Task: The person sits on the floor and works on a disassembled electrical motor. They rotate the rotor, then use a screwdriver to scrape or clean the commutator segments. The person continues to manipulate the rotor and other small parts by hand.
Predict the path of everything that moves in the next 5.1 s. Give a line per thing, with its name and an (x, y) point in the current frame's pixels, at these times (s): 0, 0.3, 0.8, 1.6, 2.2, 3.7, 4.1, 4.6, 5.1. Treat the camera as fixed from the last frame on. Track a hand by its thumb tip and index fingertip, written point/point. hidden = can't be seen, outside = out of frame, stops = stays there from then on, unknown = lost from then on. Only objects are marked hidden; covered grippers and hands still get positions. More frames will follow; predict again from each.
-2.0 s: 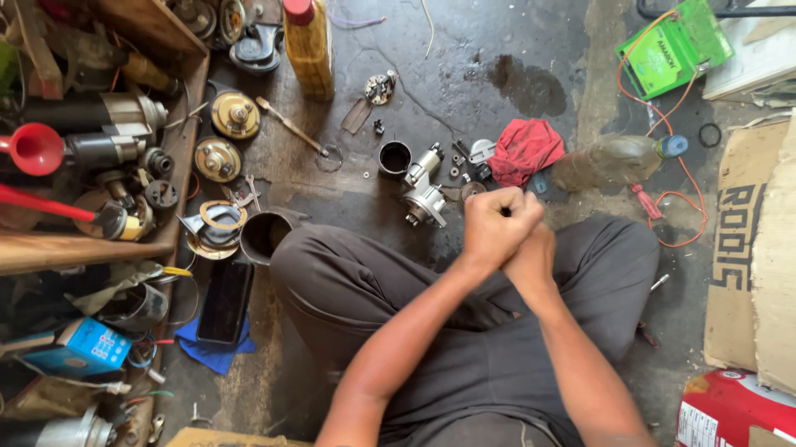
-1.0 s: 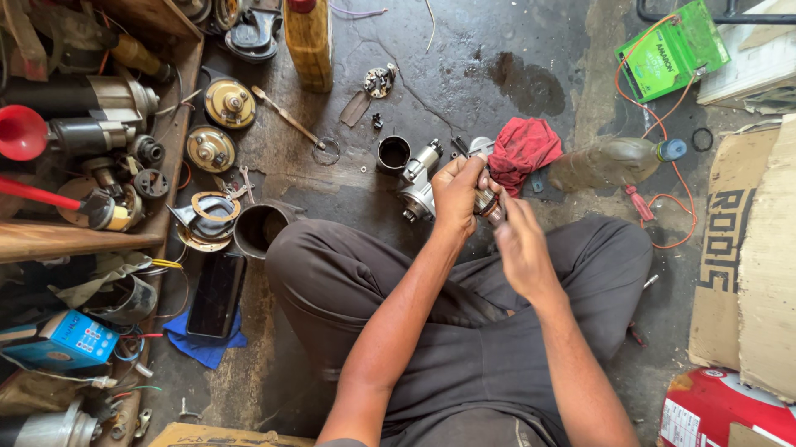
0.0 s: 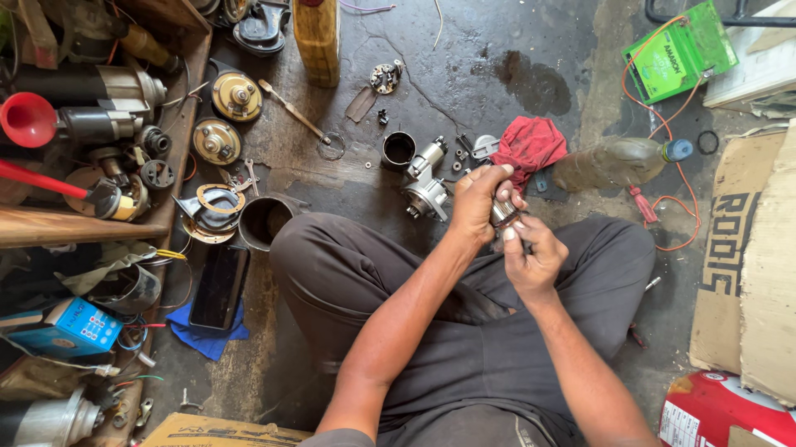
left hand: (507, 166)/(500, 180) (502, 165)/(496, 180) (503, 171)/(490, 190) (491, 173)/(482, 190) stops

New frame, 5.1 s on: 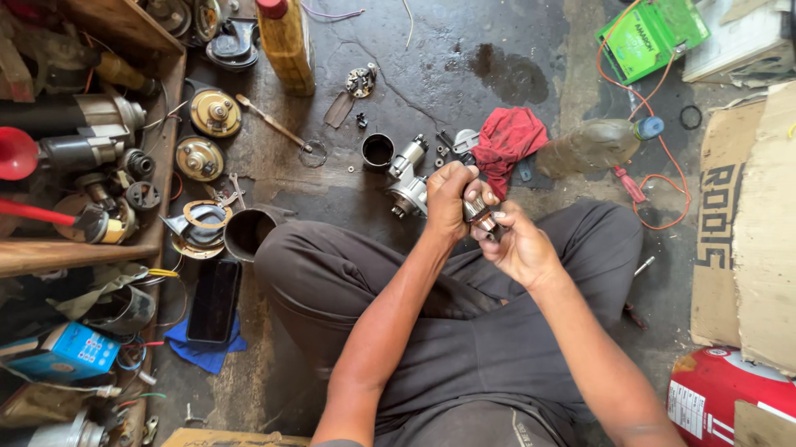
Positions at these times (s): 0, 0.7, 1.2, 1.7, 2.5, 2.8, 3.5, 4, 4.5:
small brown piece of sandpaper: (496, 231) hidden hidden (470, 240) (496, 236) (476, 247) (476, 245) (477, 243) hidden
right hand: (492, 217)/(502, 222) (485, 230)/(495, 237) (478, 228)/(487, 231) (483, 229)/(494, 229) (494, 220)/(500, 220) (488, 230)/(496, 231) (493, 224)/(493, 220) (497, 228)/(506, 228) (500, 223)/(515, 212)

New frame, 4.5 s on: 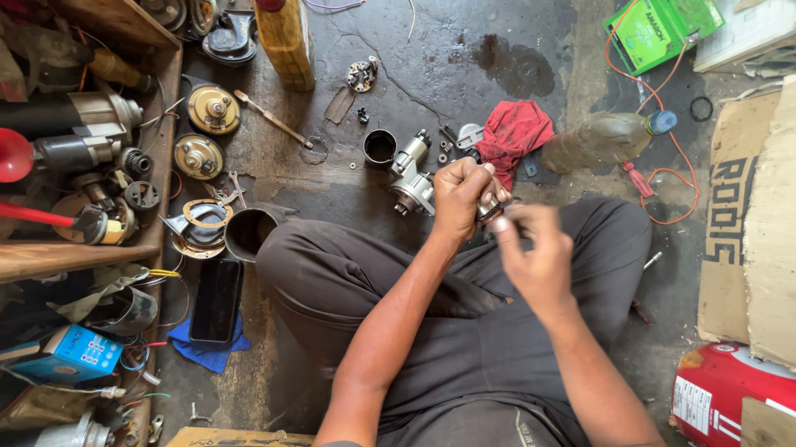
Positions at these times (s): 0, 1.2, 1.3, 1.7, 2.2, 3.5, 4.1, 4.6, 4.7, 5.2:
small brown piece of sandpaper: hidden (481, 236) (482, 238) (483, 243) hidden (479, 235) (500, 234) (505, 239) (500, 244) (480, 246)
right hand: (505, 220)/(521, 210) (496, 220)/(499, 216) (489, 230)/(497, 228) (495, 220)/(504, 228) (489, 230)/(500, 238) (489, 224)/(494, 218) (502, 215)/(508, 221) (504, 217)/(501, 218) (501, 221)/(503, 223) (506, 225)/(511, 224)

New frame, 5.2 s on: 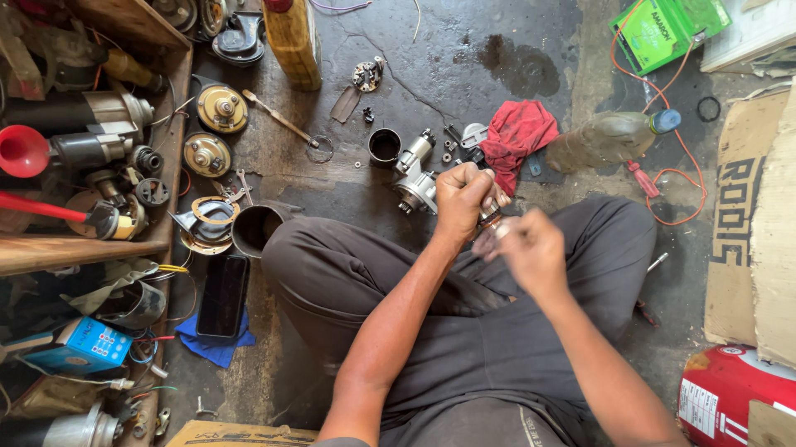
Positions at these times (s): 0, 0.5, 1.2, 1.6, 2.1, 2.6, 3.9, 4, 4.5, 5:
right hand: (510, 224)/(515, 223) (508, 231)/(516, 232) (499, 224)/(503, 228) (498, 227)/(504, 236) (491, 226)/(502, 235) (501, 218)/(509, 217) (496, 232)/(502, 229) (500, 232)/(506, 229) (499, 229)/(504, 228) (496, 224)/(500, 229)

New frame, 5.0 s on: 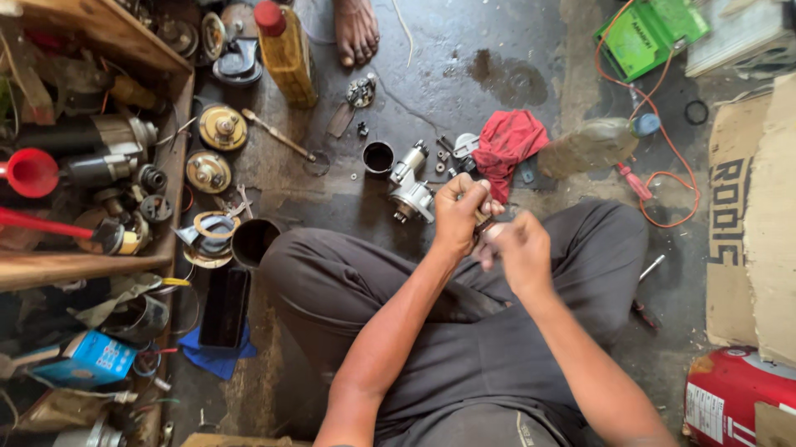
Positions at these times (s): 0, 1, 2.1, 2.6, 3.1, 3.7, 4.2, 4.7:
metal motor rotor with copper commutator: (484, 222) (486, 224) (481, 221) (483, 221) (486, 222) (486, 221) (484, 219) (477, 206)
small brown piece of sandpaper: (483, 252) (501, 237) hidden hidden hidden (486, 252) (501, 240) (482, 239)
left hand: (487, 182)/(477, 200) (483, 179)/(471, 198) (478, 179)/(467, 197) (481, 180)/(467, 198) (484, 180)/(474, 200) (490, 184)/(478, 201) (480, 177)/(468, 194) (474, 169)/(471, 183)
right hand: (490, 231)/(494, 236) (499, 220)/(498, 218) (492, 235)/(502, 237) (489, 245)/(493, 243) (491, 241)/(499, 239) (497, 236)/(498, 230) (498, 218)/(494, 212) (485, 217)/(489, 218)

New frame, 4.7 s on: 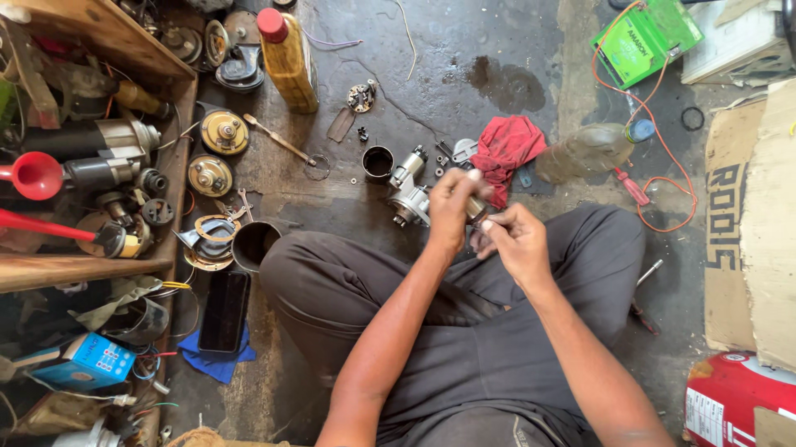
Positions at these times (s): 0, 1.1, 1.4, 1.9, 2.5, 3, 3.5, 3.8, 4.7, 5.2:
metal motor rotor with copper commutator: (476, 210) (482, 225) (480, 225) (479, 226) (477, 219) (480, 226) stops
small brown piece of sandpaper: (481, 243) (499, 245) (483, 253) (492, 257) (484, 254) (478, 252) (493, 250) (501, 249) (496, 252) (491, 252)
left hand: (473, 174)/(470, 188) (484, 182)/(473, 202) (483, 184)/(472, 203) (481, 185)/(467, 204) (475, 180)/(466, 201) (482, 182)/(472, 202) (483, 185)/(471, 204) (484, 186)/(472, 204) (480, 184)/(471, 202) (486, 186)/(476, 204)
right hand: (484, 221)/(488, 222) (500, 225)/(497, 219) (492, 233)/(495, 235) (494, 231)/(504, 236) (480, 233)/(490, 228) (485, 233)/(497, 236) (494, 241)/(502, 240) (498, 229)/(501, 222) (495, 231)/(506, 230) (503, 231)/(509, 226)

